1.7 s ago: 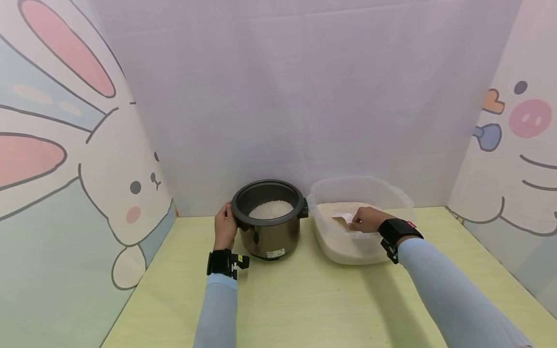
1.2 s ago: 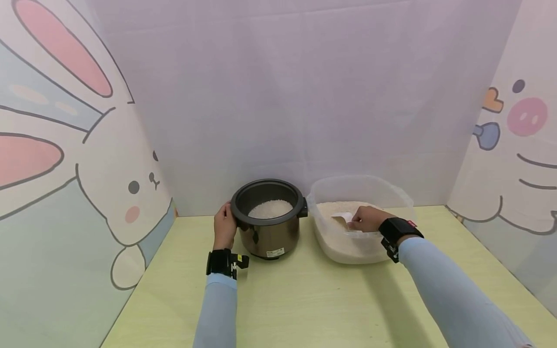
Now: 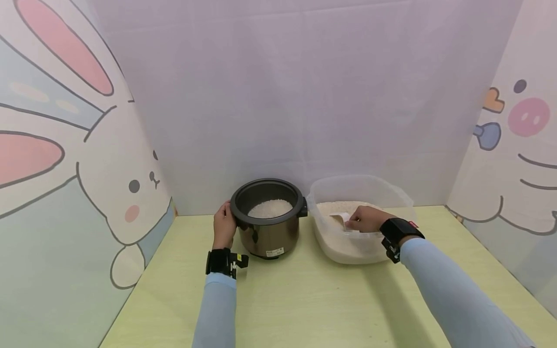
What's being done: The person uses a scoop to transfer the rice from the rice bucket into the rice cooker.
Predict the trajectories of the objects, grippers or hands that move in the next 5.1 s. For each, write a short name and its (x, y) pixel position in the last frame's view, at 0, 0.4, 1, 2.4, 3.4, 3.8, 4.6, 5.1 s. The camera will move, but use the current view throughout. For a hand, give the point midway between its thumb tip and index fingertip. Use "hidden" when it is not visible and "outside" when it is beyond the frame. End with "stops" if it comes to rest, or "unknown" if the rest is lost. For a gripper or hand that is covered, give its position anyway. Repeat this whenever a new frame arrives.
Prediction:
white plastic scoop: (339, 219) (336, 219) (332, 217) (341, 200) (332, 175) (309, 173) (294, 167) (292, 162)
right hand: (354, 229) (354, 227) (351, 226) (355, 206) (343, 184) (320, 182) (311, 182) (307, 180)

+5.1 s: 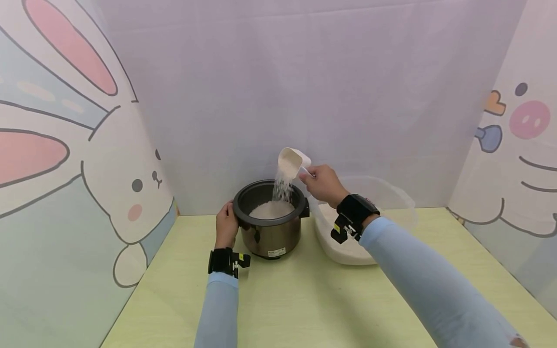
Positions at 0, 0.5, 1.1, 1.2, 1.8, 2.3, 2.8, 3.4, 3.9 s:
white plastic scoop: (294, 162) (294, 162) (294, 163) (294, 162) (291, 162) (289, 173) (296, 178) (340, 179) (368, 200)
right hand: (310, 181) (306, 182) (308, 184) (307, 183) (304, 181) (305, 189) (311, 194) (352, 196) (379, 211)

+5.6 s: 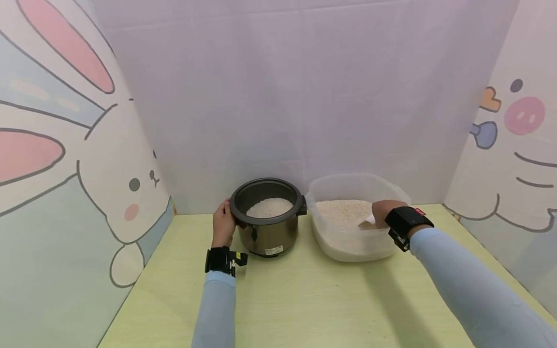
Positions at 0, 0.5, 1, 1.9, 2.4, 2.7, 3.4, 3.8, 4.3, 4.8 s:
white plastic scoop: (368, 222) (363, 221) (356, 221) (341, 218) (335, 215) (330, 214) (329, 209) (333, 204) (338, 196) (334, 183)
right hand: (382, 221) (379, 221) (370, 224) (353, 224) (346, 222) (343, 222) (343, 213) (346, 209) (350, 202) (342, 190)

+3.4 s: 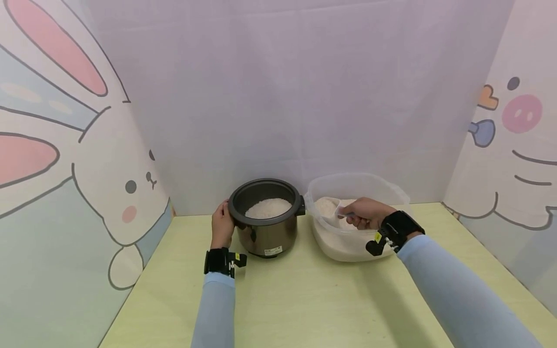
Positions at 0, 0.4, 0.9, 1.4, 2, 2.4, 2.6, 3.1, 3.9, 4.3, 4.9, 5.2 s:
white plastic scoop: (328, 209) (332, 204) (337, 196) (332, 183) (305, 172) (297, 173) (293, 173) (291, 175) (282, 175) (282, 174) (279, 174) (277, 172)
right hand: (342, 213) (345, 209) (349, 202) (341, 190) (315, 183) (308, 186) (309, 186) (305, 188) (292, 191) (294, 192) (290, 193) (288, 190)

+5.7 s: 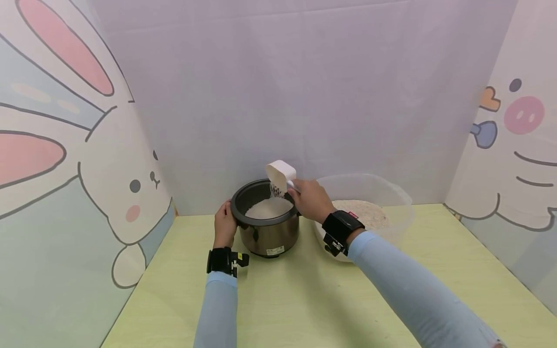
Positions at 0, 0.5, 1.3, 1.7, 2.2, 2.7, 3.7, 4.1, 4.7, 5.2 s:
white plastic scoop: (281, 174) (279, 176) (278, 184) (303, 171) (330, 181) (346, 191) (365, 207) (361, 212) (353, 217) (349, 219)
right hand: (293, 193) (294, 195) (296, 198) (316, 188) (343, 199) (360, 209) (377, 218) (376, 222) (366, 222) (363, 225)

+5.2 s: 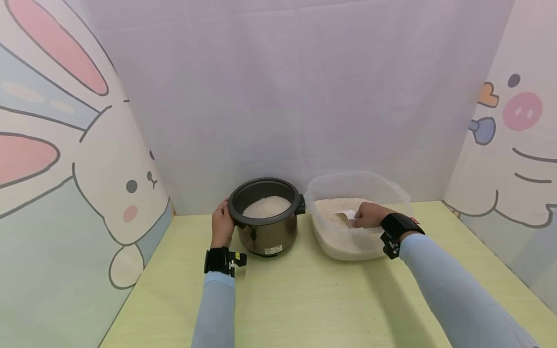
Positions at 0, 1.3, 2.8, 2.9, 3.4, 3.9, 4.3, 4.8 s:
white plastic scoop: (346, 217) (333, 211) (325, 178) (320, 175) (301, 169) (296, 170) (294, 169) (278, 174)
right hand: (361, 223) (352, 215) (337, 185) (333, 184) (315, 181) (312, 182) (307, 183) (294, 188)

